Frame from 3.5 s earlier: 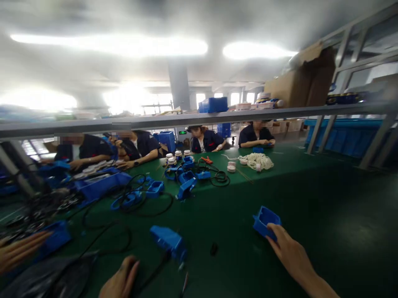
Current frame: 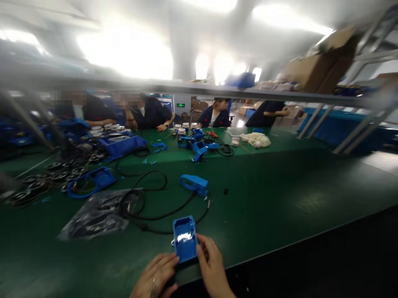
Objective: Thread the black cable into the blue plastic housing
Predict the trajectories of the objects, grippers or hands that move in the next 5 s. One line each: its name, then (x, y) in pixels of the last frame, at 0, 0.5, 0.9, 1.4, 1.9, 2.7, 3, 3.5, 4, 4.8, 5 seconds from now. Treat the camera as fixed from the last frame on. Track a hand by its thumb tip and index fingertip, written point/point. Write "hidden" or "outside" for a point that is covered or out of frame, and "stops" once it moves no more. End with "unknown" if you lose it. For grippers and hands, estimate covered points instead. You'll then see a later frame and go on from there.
blue plastic housing box: (185, 238) (184, 239) (184, 239) (182, 236) (148, 259) (136, 246) (136, 249) (128, 256) (128, 256) (128, 260) (101, 279)
black cable with coloured wire ends: (142, 222) (142, 222) (141, 222) (141, 224) (147, 222) (151, 225) (146, 224) (146, 224) (146, 224) (151, 226) (138, 237)
small black plastic fitting: (226, 191) (226, 191) (226, 191) (226, 191) (226, 191) (226, 191) (227, 190) (117, 203) hidden hidden hidden
small black gland nut: hidden hidden hidden hidden hidden hidden hidden hidden hidden (114, 295) outside
right hand: (200, 246)/(196, 239) (202, 240)/(202, 236) (204, 215)/(208, 218) (205, 209)/(207, 213) (221, 214)/(221, 213) (226, 209)/(232, 204) (221, 192)/(223, 189) (106, 207)/(104, 203) (162, 196)/(168, 192) (217, 204)/(220, 205) (208, 225)/(205, 218)

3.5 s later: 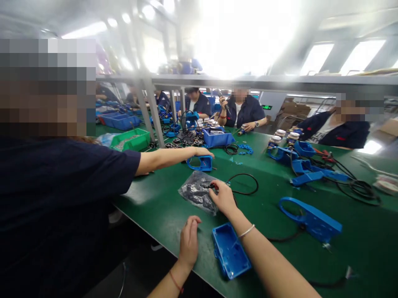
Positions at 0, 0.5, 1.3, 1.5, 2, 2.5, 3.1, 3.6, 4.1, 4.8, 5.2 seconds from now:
blue plastic housing box: (231, 250) (231, 250) (233, 257) (223, 262) (205, 244) (224, 254) (224, 258) (222, 265) (195, 251) (200, 261) (204, 269)
black cable with coloured wire ends: (249, 195) (249, 195) (248, 234) (260, 249) (249, 246) (245, 220) (238, 219) (237, 221) (236, 230) (234, 228) (235, 227)
small black gland nut: hidden hidden (224, 282) (190, 271) (190, 262) (189, 252) (191, 252) (196, 250) hidden hidden (178, 253)
left hand: (195, 219)/(201, 222) (190, 220)/(197, 229) (234, 280)/(232, 284) (211, 281)/(195, 278) (179, 247)/(188, 236) (195, 249)/(197, 248) (224, 262)/(202, 253) (199, 262)/(200, 249) (175, 237)/(182, 243) unknown
right hand: (212, 189)/(210, 185) (279, 218)/(279, 213) outside outside outside/(293, 286) (259, 263)/(250, 266) (252, 262)/(241, 256) outside/(215, 286) outside/(238, 289) outside outside

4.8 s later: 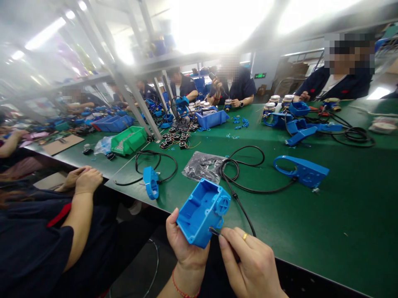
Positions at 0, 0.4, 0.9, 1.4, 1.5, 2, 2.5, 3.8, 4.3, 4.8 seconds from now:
blue plastic housing box: (204, 213) (207, 215) (208, 221) (215, 221) (215, 222) (220, 224) (219, 214) (218, 206) (215, 204) (199, 196)
black cable with coloured wire ends: (231, 187) (232, 186) (235, 189) (238, 187) (238, 188) (238, 187) (226, 186) (227, 178) (225, 182) (226, 181)
small black gland nut: hidden (184, 209) (186, 219) hidden hidden hidden hidden hidden hidden (188, 208)
right hand: (223, 241)/(219, 243) (223, 240)/(219, 243) (224, 235)/(218, 232) (225, 230)/(226, 217) (226, 230)/(225, 218) (231, 228)/(230, 216) (229, 205)/(230, 206) (226, 197)/(217, 189) (223, 198)/(218, 193) (214, 189)/(211, 191)

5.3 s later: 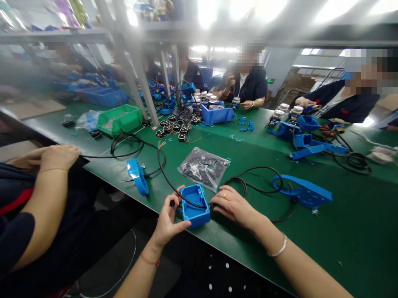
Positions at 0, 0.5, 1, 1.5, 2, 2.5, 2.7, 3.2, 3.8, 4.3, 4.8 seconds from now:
blue plastic housing box: (194, 205) (196, 218) (204, 221) (212, 230) (204, 233) (208, 262) (219, 234) (227, 226) stops
black cable with coloured wire ends: (236, 182) (256, 218) (254, 219) (256, 221) (252, 216) (252, 219) (264, 206) (264, 200) (257, 209) (256, 215) (254, 216)
small black gland nut: (172, 203) (174, 205) (177, 208) (190, 216) (171, 193) hidden hidden hidden (159, 208) (153, 212) (148, 222)
left hand: (193, 221)/(180, 206) (183, 230)/(178, 207) (195, 255)/(185, 215) (209, 272)/(195, 223) (170, 184)/(175, 197) (177, 172)/(185, 173) (188, 179)/(194, 178) (193, 194)/(195, 196) (155, 212)/(169, 187) (147, 212)/(158, 200) (144, 227)/(151, 209)
right hand: (214, 206)/(210, 204) (212, 235)/(209, 231) (213, 244)/(207, 238) (222, 237)/(218, 232) (216, 233)/(211, 226) (218, 248)/(214, 244) (227, 225)/(226, 222) (209, 197)/(207, 186) (206, 203)/(194, 205) (169, 228)/(162, 231) (161, 232)/(151, 236)

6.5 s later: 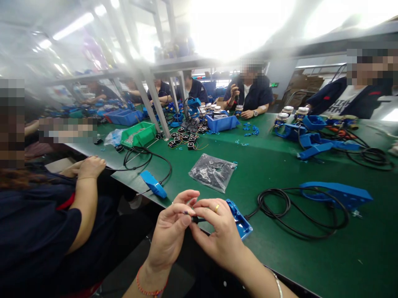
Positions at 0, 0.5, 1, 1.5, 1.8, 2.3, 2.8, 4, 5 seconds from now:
blue plastic housing box: (239, 220) (239, 220) (239, 220) (239, 220) (233, 208) (228, 210) (225, 207) (252, 184) (261, 195)
black cable with coloured wire ends: (269, 194) (272, 193) (272, 192) (277, 192) (278, 196) (272, 195) (266, 195) (303, 199) (313, 204)
small black gland nut: (194, 219) (161, 210) hidden hidden hidden hidden hidden hidden hidden
left hand: (190, 215)/(192, 216) (169, 206)/(158, 198) (207, 215)/(209, 203) (222, 217)/(220, 214) (227, 208)/(222, 208) (230, 218)/(227, 219) (226, 215)/(230, 216) (234, 191)/(250, 203) (243, 198)/(254, 204)
right hand: (192, 220)/(189, 216) (253, 217)/(244, 212) (249, 219)/(245, 217) (247, 218)/(244, 215) (243, 215)/(240, 212) (240, 218)/(237, 217) (240, 216)/(235, 215) (258, 215)/(251, 207) (257, 200)/(258, 201)

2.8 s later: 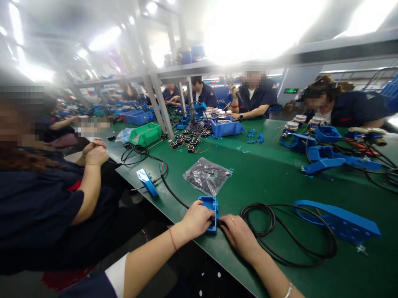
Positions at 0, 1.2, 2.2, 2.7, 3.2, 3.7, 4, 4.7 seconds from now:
blue plastic housing box: (208, 213) (229, 193) (237, 206) (232, 202) (230, 204) (228, 206) (228, 207) (231, 209)
black cable with coloured wire ends: (254, 207) (280, 216) (290, 223) (286, 222) (285, 223) (280, 221) stops
left hand: (209, 221)/(213, 223) (212, 197)/(229, 212) (219, 206)/(234, 214) (213, 201)/(228, 216) unknown
right hand: (223, 224)/(219, 223) (232, 226)/(227, 216) (234, 210)/(236, 211) (240, 218)/(235, 201) (229, 221)/(224, 208) (229, 222)/(221, 213) (229, 227)/(221, 216) (230, 241)/(223, 219)

